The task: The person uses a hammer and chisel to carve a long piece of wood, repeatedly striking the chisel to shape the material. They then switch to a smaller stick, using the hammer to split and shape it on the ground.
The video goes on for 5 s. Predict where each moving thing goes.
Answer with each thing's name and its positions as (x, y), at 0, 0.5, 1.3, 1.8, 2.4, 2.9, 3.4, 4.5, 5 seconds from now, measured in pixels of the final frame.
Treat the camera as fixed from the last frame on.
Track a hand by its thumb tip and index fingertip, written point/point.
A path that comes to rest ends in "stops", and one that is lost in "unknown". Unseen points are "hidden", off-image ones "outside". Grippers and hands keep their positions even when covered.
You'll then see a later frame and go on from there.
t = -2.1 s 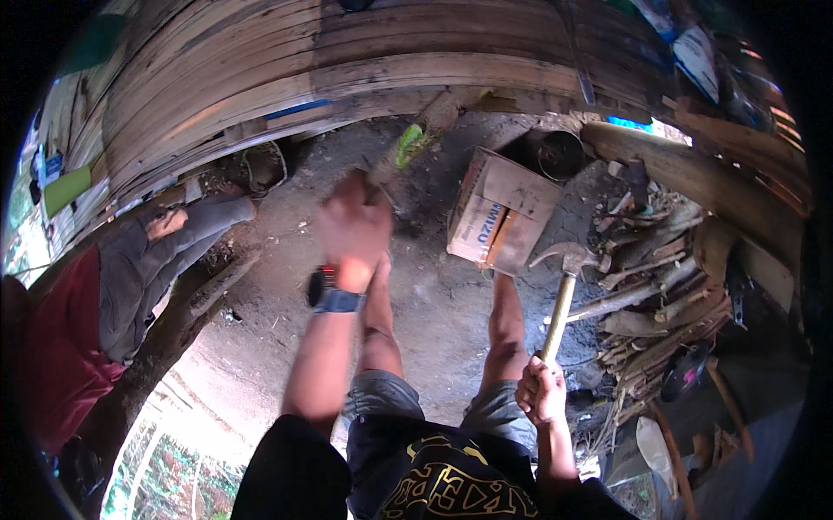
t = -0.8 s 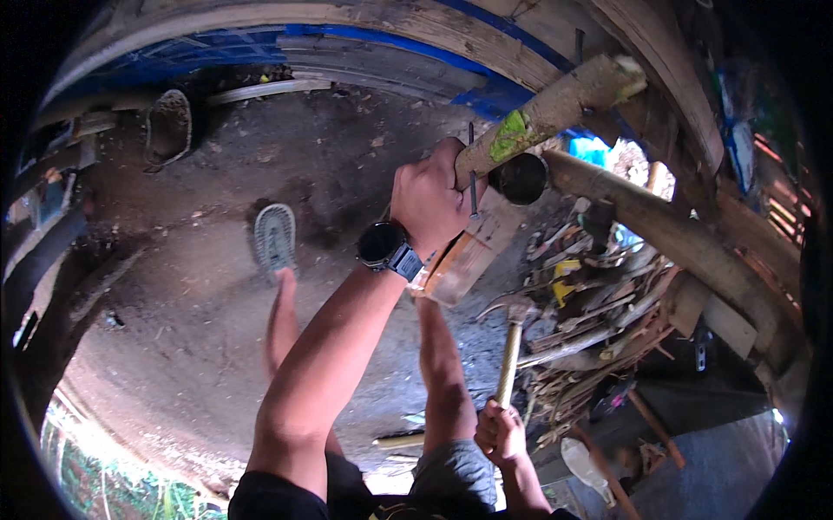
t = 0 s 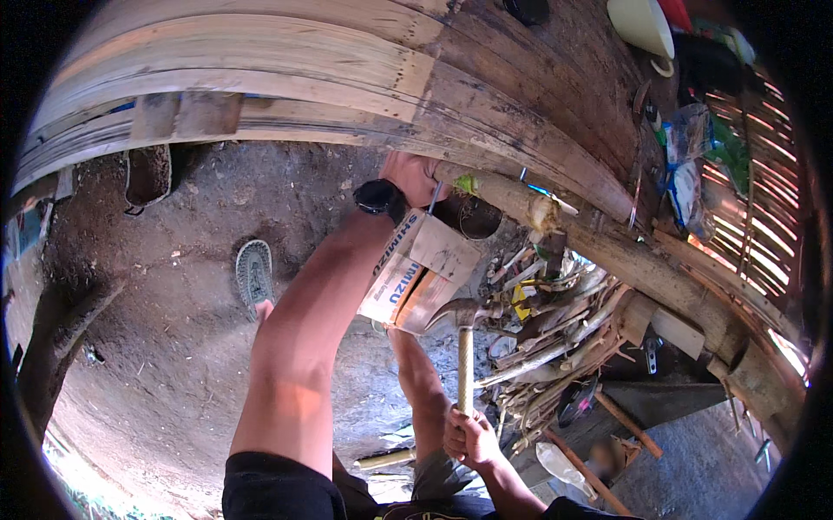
claw hammer: (466, 364) (545, 383) (449, 268) (476, 293) (476, 294) (492, 311) (526, 320) (463, 291) (540, 303)
short wooden stick with nails: (475, 186) (473, 201) (488, 211) (488, 211) (488, 211) (488, 211) (488, 211) (488, 211) (533, 258)
left hand: (447, 185)/(448, 160) (449, 210)/(426, 186) (181, 304)/(196, 299) (191, 297)/(211, 303) (240, 303)/(265, 307) (467, 339)/(466, 342) (443, 248)/(416, 232) (466, 332)/(452, 345) (539, 334)/(536, 343)
right hand: (455, 411)/(462, 427) (517, 439)/(522, 454) (362, 296)/(339, 327) (400, 304)/(370, 340) (390, 318)/(366, 363) (441, 373)/(439, 402) (496, 381)/(505, 404) (410, 358)/(397, 367) (521, 355)/(512, 359)

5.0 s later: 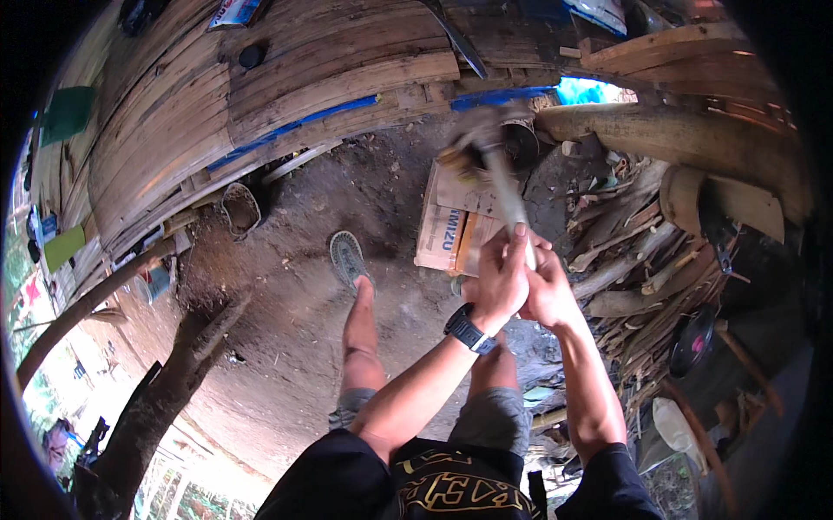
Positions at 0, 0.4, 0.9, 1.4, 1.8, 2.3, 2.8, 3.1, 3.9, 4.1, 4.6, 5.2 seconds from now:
claw hammer: (509, 201) (541, 246) (345, 388) (257, 492) outside outside outside outside (219, 519) (214, 515) (196, 499) (187, 485)
short wooden stick with nails: (462, 159) (483, 195) (276, 327) (203, 451) outside outside outside outside outside (229, 519) (211, 513) (198, 501)
left hand: (510, 231)/(525, 246) (451, 226)/(427, 186) (280, 350)/(253, 319) (206, 480)/(187, 465) outside outside outside outside outside outside (217, 516)/(216, 513) (204, 505)/(203, 502)
right hand: (509, 261)/(503, 267) (528, 305)/(532, 313) (353, 459)/(370, 461) (269, 504)/(294, 513) (321, 516)/(343, 519) outside outside outside (218, 519)/(219, 518) (213, 514)/(214, 514) (198, 500)/(197, 498) (188, 485)/(187, 484)

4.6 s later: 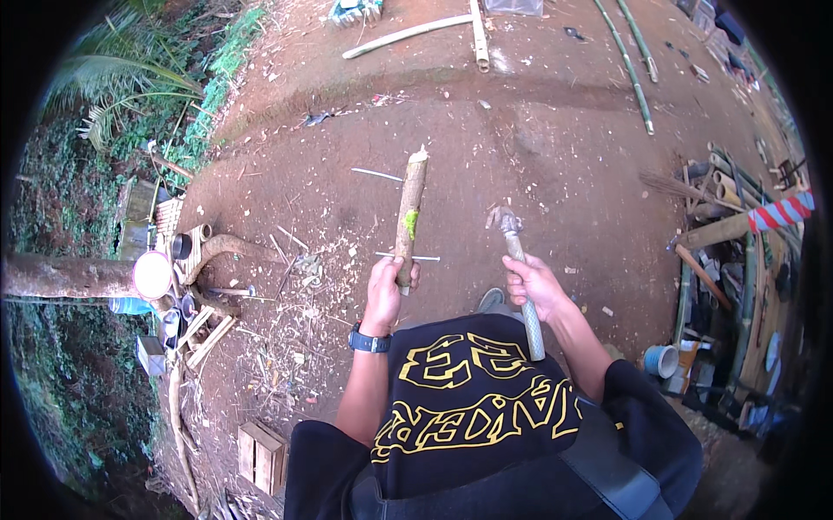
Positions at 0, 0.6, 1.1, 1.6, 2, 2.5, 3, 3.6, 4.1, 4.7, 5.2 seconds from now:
claw hammer: (519, 270) (542, 232) (517, 188) (516, 179) (529, 189) (542, 144) (496, 174) (496, 122) (495, 99) (412, 125) (326, 203)
short wooden stick with nails: (410, 221) (442, 155) (443, 98) (454, 87) (459, 86) (469, 119) (378, 142) (342, 176) (318, 201) (331, 313) (347, 396)
left hand: (400, 259)/(413, 263) (425, 174)/(441, 187) (418, 114)/(427, 126) (420, 98)/(423, 111) (424, 98)/(432, 109) (452, 140)/(453, 137) (376, 159)/(374, 164) (365, 237)/(369, 246) (334, 202)/(334, 215) (550, 286)/(561, 279) (356, 385)/(367, 384)
right hand: (506, 261)/(513, 265) (531, 220)/(537, 226) (509, 177)/(514, 183) (506, 170)/(511, 177) (520, 178)/(525, 185) (530, 138)/(528, 156) (482, 161)/(491, 170) (546, 238)/(549, 244) (483, 95)/(488, 99) (409, 138)/(416, 134) (321, 217)/(326, 210)

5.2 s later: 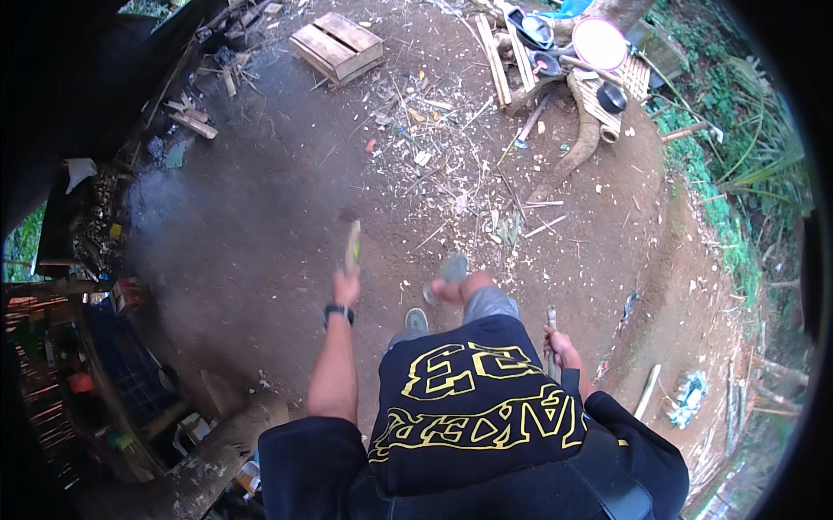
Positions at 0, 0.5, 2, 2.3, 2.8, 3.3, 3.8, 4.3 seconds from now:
claw hammer: (552, 343) (539, 204) hidden outside outside outside outside outside
short wooden stick with nails: (351, 252) (321, 251) outside outside outside outside outside (272, 9)
left hand: (359, 274)/(355, 281) (330, 241)/(329, 257) outside outside outside outside outside (275, 11)/(271, 12)
right hand: (545, 328)/(547, 339) (525, 195)/(528, 204) outside outside outside outside outside outside

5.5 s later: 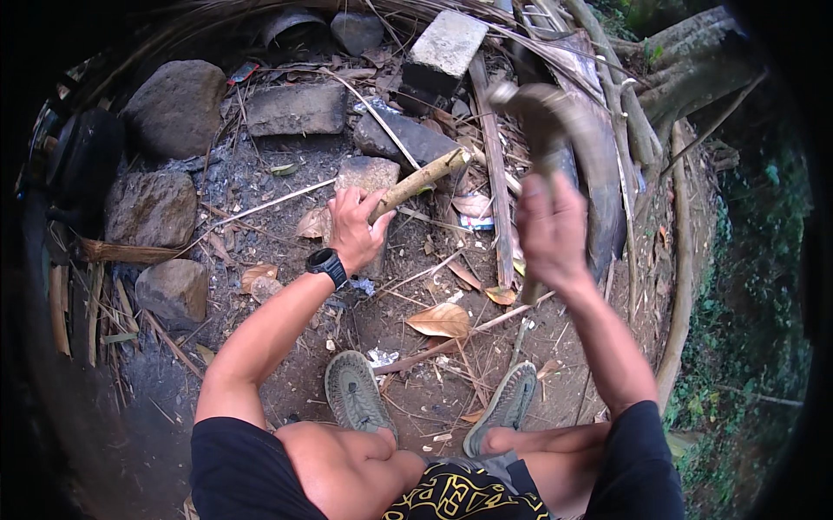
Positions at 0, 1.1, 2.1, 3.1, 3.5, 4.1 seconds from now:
claw hammer: (543, 179) (509, 191) (541, 188) (545, 198) (578, 217) (495, 246)
short wooden stick with nails: (414, 183) (418, 183) (404, 198) (407, 202) stops
left hand: (391, 215)/(387, 191) (389, 214)/(383, 195) (383, 230)/(377, 211) (385, 233)/(383, 210) (386, 232)/(384, 208) (387, 238)/(385, 215)
right hand: (521, 183)/(521, 203) (499, 175)/(505, 195) (523, 187)/(517, 209) (530, 210)/(523, 220) (520, 221)/(518, 226) (486, 247)/(488, 257)

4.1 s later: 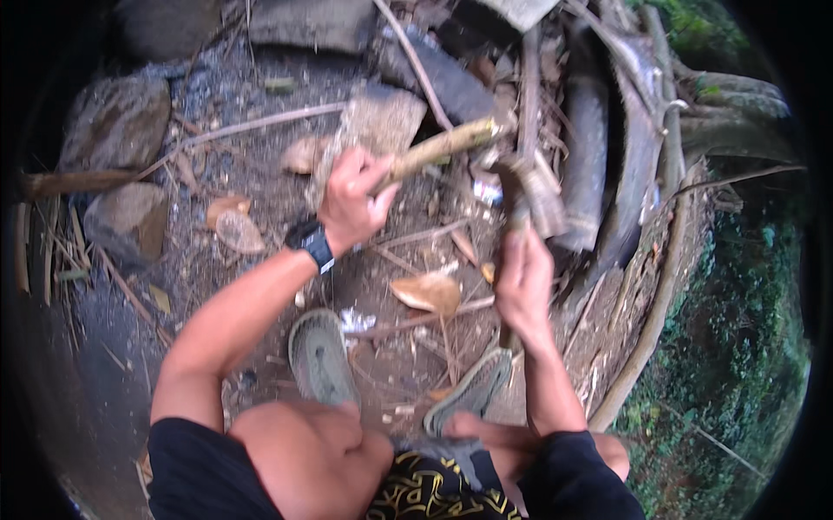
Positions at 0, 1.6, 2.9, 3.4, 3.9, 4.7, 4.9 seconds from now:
claw hammer: (518, 231) (529, 212) (524, 225) (472, 270) (458, 277) (503, 264) (496, 271)
short wooden stick with nails: (427, 152) (426, 162) (425, 153) (418, 145) (409, 157) (423, 252) (442, 243)
left hand: (389, 190)/(393, 164) (391, 191)/(395, 163) (396, 180)/(389, 166) (379, 161)/(375, 161) (383, 178)/(348, 193) (377, 229)/(401, 199) (412, 205)/(439, 158)
right hand: (510, 231)/(505, 241) (527, 212)/(520, 227) (528, 220)/(507, 242) (471, 250)/(463, 262) (451, 260)/(445, 282) (456, 280)/(475, 274) (445, 280)/(478, 285)

